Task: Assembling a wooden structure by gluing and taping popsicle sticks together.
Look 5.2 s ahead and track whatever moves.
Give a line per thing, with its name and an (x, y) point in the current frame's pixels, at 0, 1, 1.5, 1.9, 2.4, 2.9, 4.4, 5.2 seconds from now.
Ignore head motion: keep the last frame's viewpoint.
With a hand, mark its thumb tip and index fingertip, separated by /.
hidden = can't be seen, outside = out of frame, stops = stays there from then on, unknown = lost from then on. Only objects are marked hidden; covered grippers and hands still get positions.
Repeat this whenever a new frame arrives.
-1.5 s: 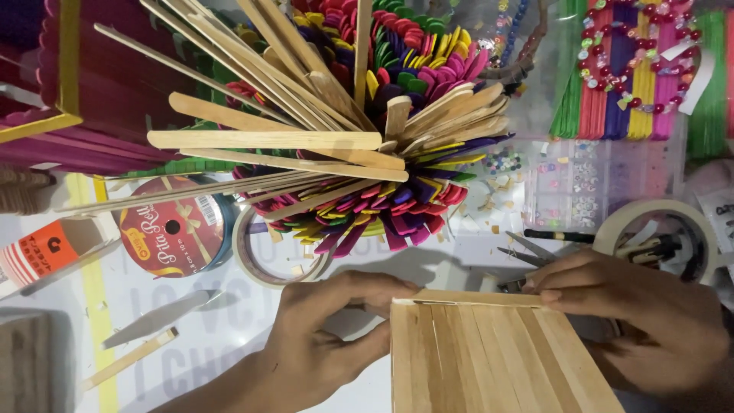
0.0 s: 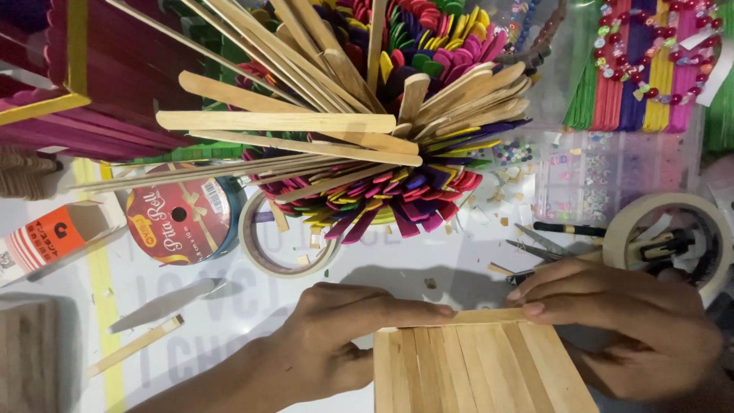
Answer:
wooden popsicle-stick table structure: (477, 376) (481, 375) (489, 358) (485, 368) (481, 374) (457, 387) (484, 397) (503, 392)
left hand: (415, 342)/(439, 310) (402, 339)/(400, 310) (392, 312)/(386, 276) (387, 321)/(385, 293) (380, 307)/(403, 304) (405, 343)/(445, 330) (409, 390)/(458, 335) (482, 372)/(480, 361)
right hand: (534, 348)/(528, 304) (554, 353)/(541, 305) (569, 329)/(546, 280) (559, 341)/(545, 290) (560, 343)/(547, 299) (531, 356)/(529, 329) outside/(542, 363) (526, 330)/(505, 317)

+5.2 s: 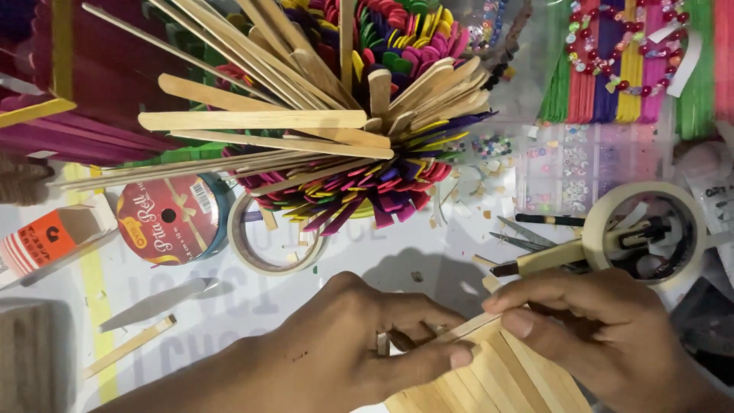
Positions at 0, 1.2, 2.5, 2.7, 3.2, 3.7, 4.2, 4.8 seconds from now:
wooden popsicle-stick table structure: (487, 376) (423, 320) (428, 318) (428, 320) (418, 318) (420, 321) (420, 338) (428, 372)
left hand: (463, 355)/(464, 347) (341, 320)/(338, 301) (351, 340)/(344, 324) (352, 342)/(344, 325) (339, 339)/(329, 327) (341, 341)/(332, 329) (353, 379)/(358, 356) outside/(376, 397)
right hand: (511, 317)/(491, 306) (549, 354)/(528, 273) (521, 327)/(513, 247) (521, 328)/(517, 231) (524, 337)/(525, 227) (517, 334)/(520, 245) (523, 357)/(529, 312) (562, 386)/(501, 357)

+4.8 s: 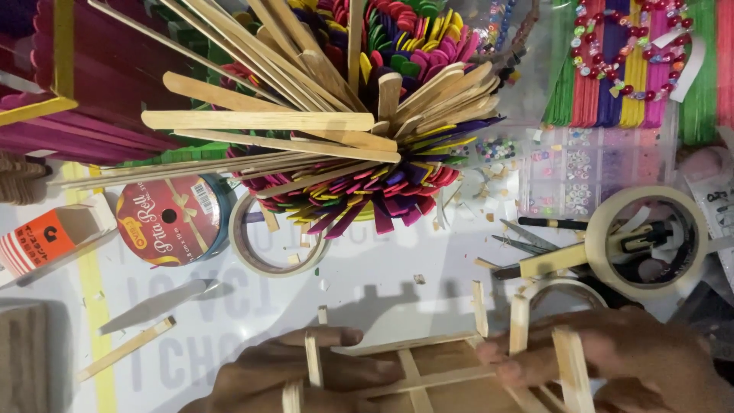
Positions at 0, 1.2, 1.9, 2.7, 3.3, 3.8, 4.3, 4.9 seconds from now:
wooden popsicle-stick table structure: (430, 379) (419, 370) (426, 361) (472, 331) (501, 321) (485, 320) (469, 343) (473, 380)
left hand: outside/(378, 403) outside/(382, 384) (353, 398)/(368, 386) (325, 388)/(342, 318) outside/(513, 377) outside/(497, 382) outside/(500, 402) (498, 402)/(493, 377)
right hand: (565, 393)/(503, 363) (538, 395)/(513, 373) (536, 355)/(513, 316) (588, 323)/(566, 315) (631, 375)/(609, 305) (602, 405)/(550, 354) outside/(554, 366) (559, 371)/(548, 366)

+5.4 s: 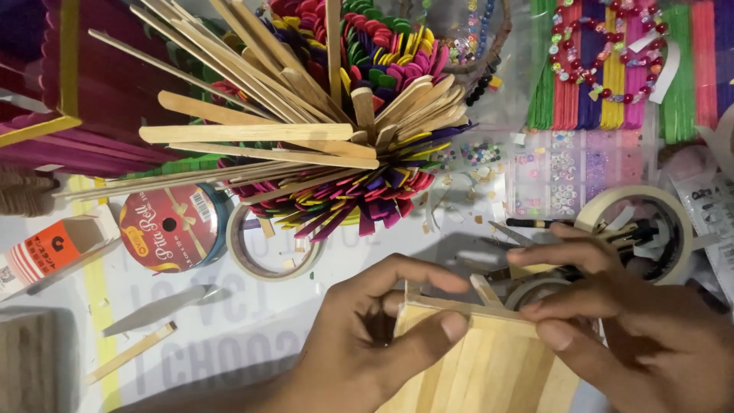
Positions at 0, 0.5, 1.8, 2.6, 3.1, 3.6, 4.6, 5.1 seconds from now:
wooden popsicle-stick table structure: (487, 365) (479, 365) (463, 336) (466, 367) (493, 364) (491, 346) (544, 362) (485, 373)
left hand: (461, 320)/(463, 292) (472, 322)/(470, 297) outside/(490, 394) (470, 411)/(494, 367) (454, 308)/(469, 241) (409, 258)/(449, 244) (396, 330)/(442, 254) (431, 328)/(477, 314)
right hand: (547, 313)/(530, 316) (519, 327)/(520, 321) (596, 411)/(565, 356) (667, 388)/(621, 325) (561, 310)/(544, 300) (624, 290)/(543, 260) (613, 353)/(555, 303) (517, 352)/(489, 315)

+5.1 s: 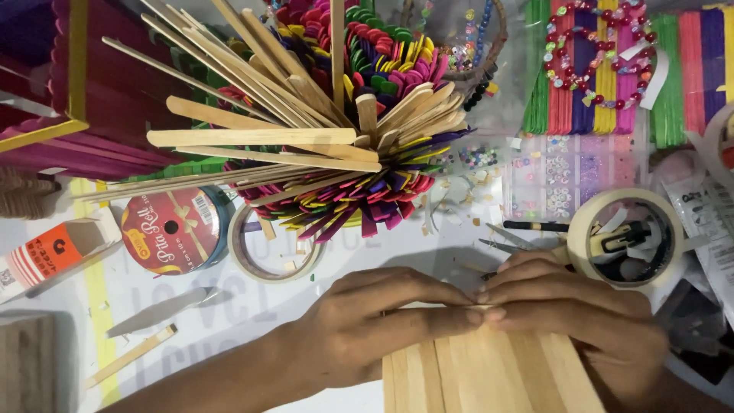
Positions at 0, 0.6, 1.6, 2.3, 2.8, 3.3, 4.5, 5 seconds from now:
wooden popsicle-stick table structure: (487, 369) (472, 371) (454, 362) (454, 355) (451, 366) (447, 369) (449, 362) (450, 363)
left hand: (434, 325)/(479, 312) (422, 317)/(465, 312) (414, 333)/(451, 299) (429, 314)/(443, 274) (419, 332)/(451, 298) (409, 337)/(452, 306) (414, 324)/(442, 295) (415, 331)/(446, 296)
right hand: (518, 349)/(490, 314) (504, 336)/(492, 301) (523, 335)/(525, 288) (516, 298)/(514, 271) (510, 333)/(506, 300) (508, 352)/(510, 296) (511, 325)/(510, 294) (519, 320)/(510, 296)

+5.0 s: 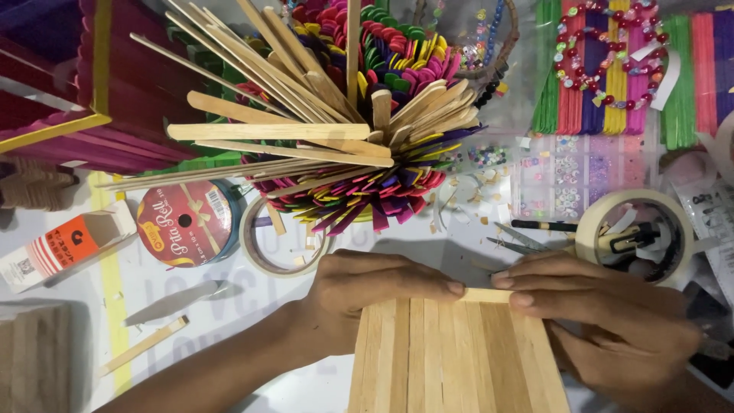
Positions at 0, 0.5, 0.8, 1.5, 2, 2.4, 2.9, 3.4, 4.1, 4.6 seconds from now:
wooden popsicle-stick table structure: (456, 359) (474, 396) (478, 397) (525, 368) (512, 371) (511, 371) (511, 377) (541, 352) (575, 243) (579, 248)
left hand: (422, 326)/(453, 292) (420, 363)/(477, 335) (438, 368)/(468, 332) (448, 337)/(461, 305) (438, 339)/(465, 299) (447, 341)/(461, 301) (450, 340)/(462, 308) (441, 338)/(463, 307) (479, 353)/(473, 334) (464, 335)/(478, 331)
right hand: (525, 319)/(516, 295) (549, 375)/(510, 332) (544, 369)/(482, 322) (534, 345)/(482, 298) (537, 349)/(487, 298) (548, 354)/(488, 299) (536, 351)/(478, 307) (501, 347)/(482, 313) (536, 332)/(493, 295) (528, 326)/(502, 289)

